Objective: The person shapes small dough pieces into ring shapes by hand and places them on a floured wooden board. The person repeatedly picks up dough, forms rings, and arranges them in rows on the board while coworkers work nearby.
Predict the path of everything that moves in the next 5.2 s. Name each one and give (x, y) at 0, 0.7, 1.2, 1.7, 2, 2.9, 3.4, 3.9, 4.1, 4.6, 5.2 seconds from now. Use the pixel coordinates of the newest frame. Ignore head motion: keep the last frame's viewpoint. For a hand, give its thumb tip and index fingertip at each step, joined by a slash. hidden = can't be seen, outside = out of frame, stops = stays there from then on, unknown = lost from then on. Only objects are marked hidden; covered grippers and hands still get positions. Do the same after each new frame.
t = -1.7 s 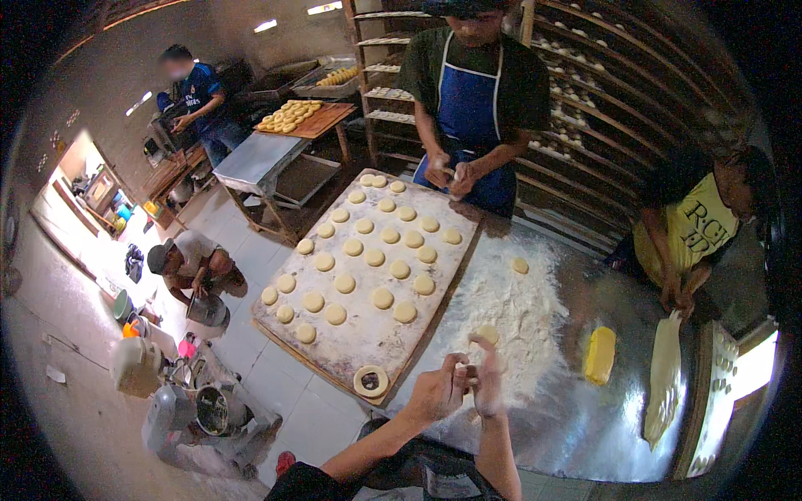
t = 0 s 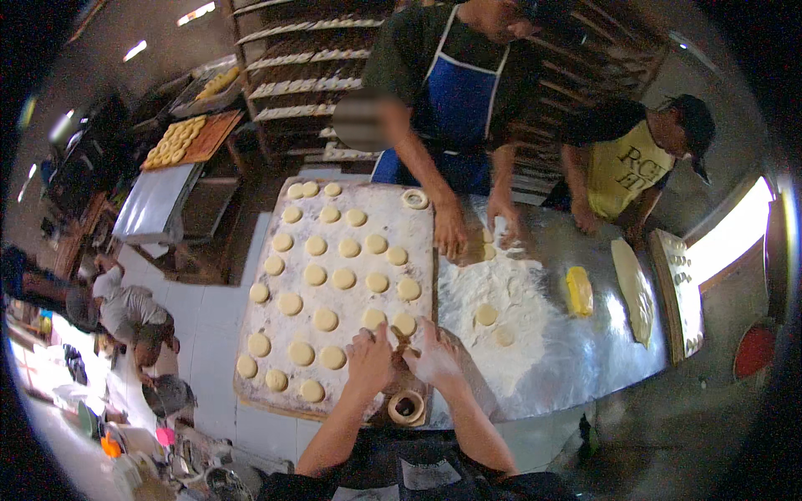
small dough piece: (372, 319) (471, 346) (511, 356) (489, 368) (473, 358) (434, 337) (412, 312) (408, 318) stops
small dough piece: (403, 324) (497, 344) (495, 349) (492, 354) (490, 357) (490, 357) (490, 357) (487, 359) (490, 357) (513, 345) (531, 376)
left hand: (380, 354)/(378, 327) (458, 345)/(461, 333) (508, 359)/(497, 355) (464, 355)/(460, 333) (456, 353)/(454, 341) (419, 315)/(415, 312) (391, 307)/(386, 282) (451, 349)/(444, 334) (483, 361)/(475, 354) (502, 352)/(507, 333) (502, 363)/(501, 350)
right hand: (409, 350)/(426, 320) (489, 351)/(491, 342) (493, 356)/(498, 334) (491, 340)/(475, 333) (482, 357)/(459, 338) (448, 318)/(434, 298) (413, 318)/(438, 288) (489, 359)/(497, 353) (489, 361)/(497, 349) (508, 350)/(517, 320) (549, 353)/(522, 338)

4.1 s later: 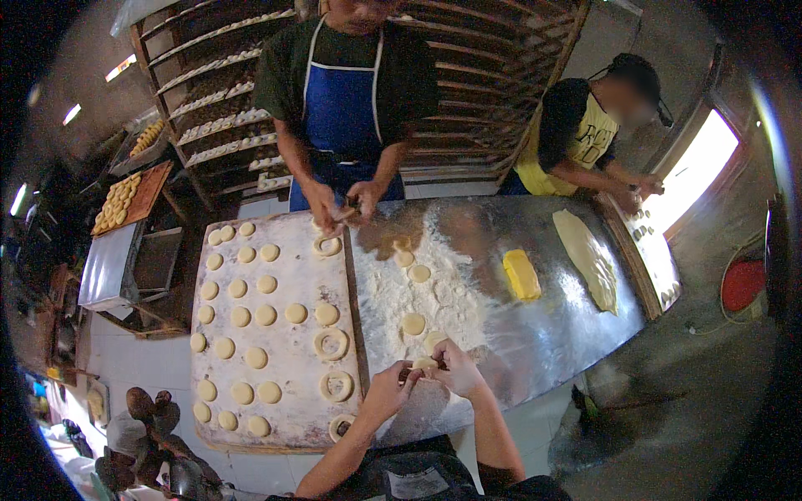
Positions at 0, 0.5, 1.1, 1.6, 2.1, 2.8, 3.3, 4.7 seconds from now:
small dough piece: (425, 367) (443, 353) (456, 387) (405, 377) (336, 391) (299, 393) stops
small dough piece: (269, 392) (269, 392) (269, 392) (269, 392) (269, 392) hidden hidden (464, 353)
left hand: (418, 373)/(411, 366) (436, 361)/(434, 341) (422, 378)/(419, 364) (383, 372)/(387, 370) (332, 379)/(329, 371) (281, 360)/(262, 350) (290, 387)/(274, 366) (461, 360)/(450, 353)
right hand: (430, 370)/(435, 356) (444, 356)/(448, 324) (475, 359)/(445, 346) (417, 358)/(393, 350) (336, 390)/(329, 358) (305, 354)/(326, 326) (314, 382)/(304, 348) (461, 359)/(468, 344)

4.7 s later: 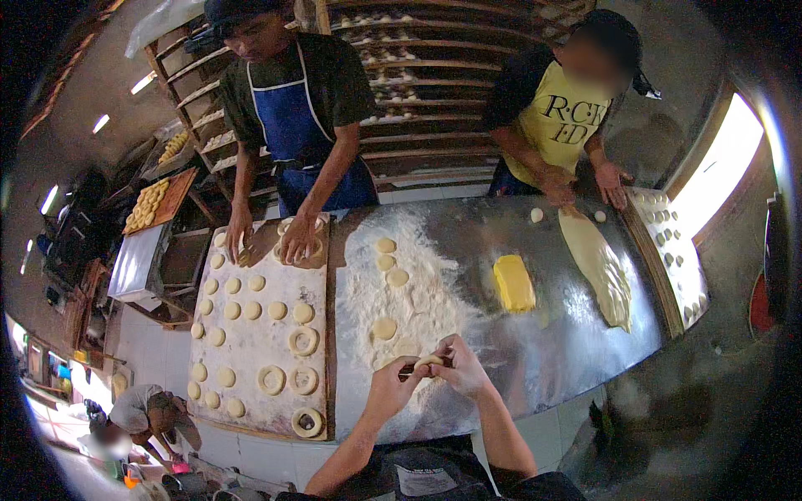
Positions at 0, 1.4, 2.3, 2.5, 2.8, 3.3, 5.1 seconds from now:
small dough piece: (427, 363) (272, 403) (269, 413) stops
small dough piece: (234, 407) (234, 407) (234, 407) (234, 407) (214, 382) (354, 373) (264, 376)
small dough piece: (226, 376) (226, 376) (226, 376) (226, 376) (229, 375) (437, 362) (424, 386)
left hand: (424, 371)/(417, 362) (277, 388)/(281, 384) (259, 400)/(243, 389) (248, 407)/(232, 399) (233, 382)/(224, 379) (352, 376)/(353, 367) (275, 359)/(277, 356)
right hand: (431, 369)/(441, 354) (283, 396)/(275, 377) (286, 398)/(289, 365) (267, 408)/(270, 387) (243, 413)/(242, 403) (438, 363)/(439, 351) (290, 352)/(287, 339)

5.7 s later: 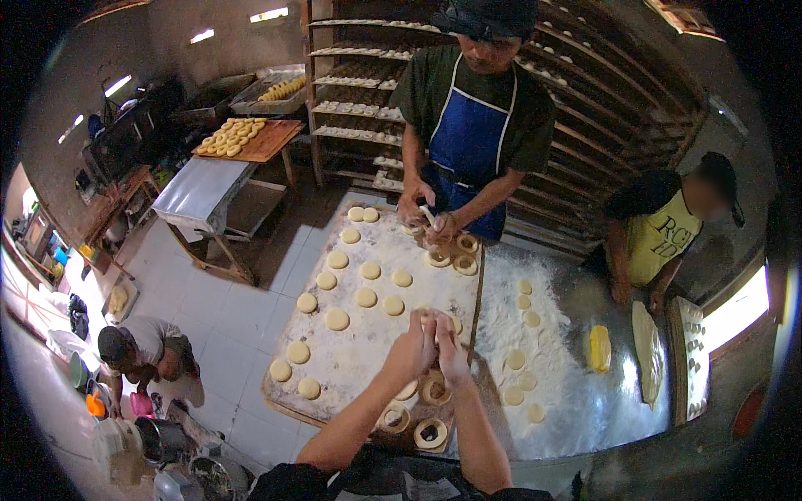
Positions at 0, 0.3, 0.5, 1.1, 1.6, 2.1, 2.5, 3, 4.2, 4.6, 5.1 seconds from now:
small dough piece: (435, 336) (413, 340) (414, 343) (414, 350) stops
small dough piece: (515, 359) (515, 359) (515, 359) (519, 367) (541, 368) (523, 378) (465, 380) (393, 375) (361, 377) stops
small dough piece: (513, 396) (513, 396) (513, 396) (513, 396) (513, 396) (513, 396) (513, 396) (513, 396) (509, 393) (535, 398) (545, 392)
left hand: (430, 323)/(420, 317) (404, 334)/(391, 309) (399, 348)/(387, 319) (513, 369)/(507, 363) (537, 373)/(535, 355) (511, 368)/(505, 362) (454, 371)/(451, 364) (382, 362)/(378, 359) (434, 386)/(430, 369) (531, 402)/(524, 396) (536, 400)/(537, 374)
right hand: (437, 322)/(442, 307) (422, 336)/(447, 304) (421, 346)/(436, 318) (516, 370)/(524, 355) (548, 374)/(542, 351) (550, 375)/(518, 350) (479, 370)/(458, 348) (398, 350)/(383, 336) (511, 393)/(512, 383) (529, 401)/(534, 386) (549, 387)/(536, 372)

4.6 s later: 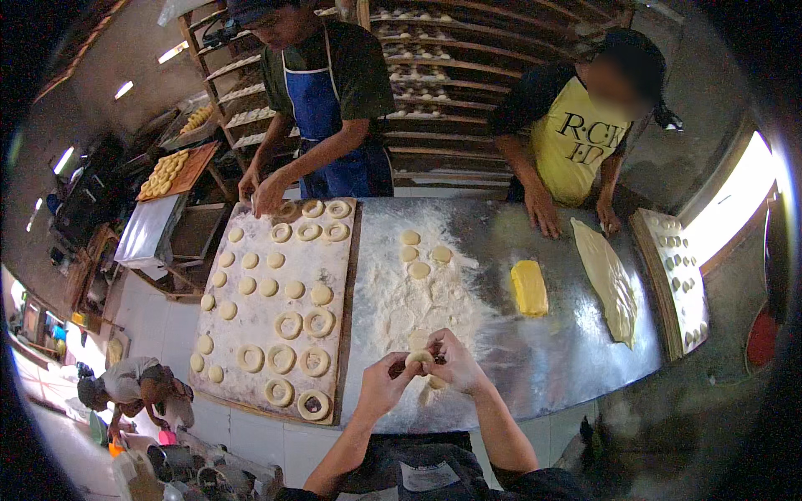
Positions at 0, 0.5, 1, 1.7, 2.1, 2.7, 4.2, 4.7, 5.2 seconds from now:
small dough piece: (420, 361) (416, 354) (359, 381) (263, 378) (246, 390) stops
small dough piece: (215, 373) (215, 373) (215, 373) (215, 373) (215, 373) (215, 373) (432, 340) (372, 355) (273, 356)
left hand: (416, 366)/(411, 359) (413, 363)/(400, 333) (339, 365)/(338, 358) (245, 368)/(248, 364) (235, 370)/(217, 362) (252, 390)/(230, 374) (432, 344)/(425, 338) (370, 355)/(354, 327) (292, 341)/(286, 331)
right hand: (423, 364)/(429, 347) (430, 347)/(416, 330) (370, 353)/(337, 343) (259, 354)/(261, 344) (246, 362)/(260, 332) (258, 384)/(256, 351) (435, 342)/(441, 317) (400, 326)/(388, 317) (310, 323)/(295, 312)

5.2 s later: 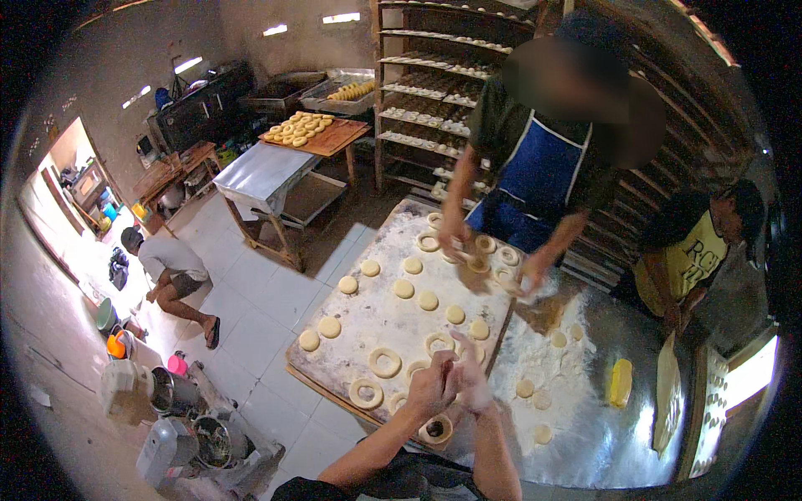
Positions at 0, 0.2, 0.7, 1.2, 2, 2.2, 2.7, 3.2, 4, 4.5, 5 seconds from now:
small dough piece: (454, 380) (432, 352) (412, 331) (401, 328) (407, 336) stops
small dough piece: (525, 388) (525, 388) (525, 388) (525, 388) (530, 392) (534, 403) (540, 406) (507, 400) (385, 353) (357, 342) (357, 342)
left hand: (452, 366)/(450, 354) (430, 349)/(431, 341) (419, 323)/(419, 320) (398, 324)/(393, 304) (528, 394)/(522, 390) (541, 407)/(536, 397) (540, 403)/(539, 381) (494, 386)/(490, 376) (381, 343)/(381, 334) (348, 307)/(328, 295) (343, 343)/(331, 317)
right hand: (492, 358)/(463, 339) (454, 356)/(444, 332) (426, 327)/(424, 311) (411, 332)/(433, 302) (529, 395)/(539, 382) (535, 405)/(547, 382) (557, 399)/(547, 379) (525, 384)/(502, 362) (394, 336)/(388, 320) (366, 310)/(393, 289) (379, 348)/(392, 316)

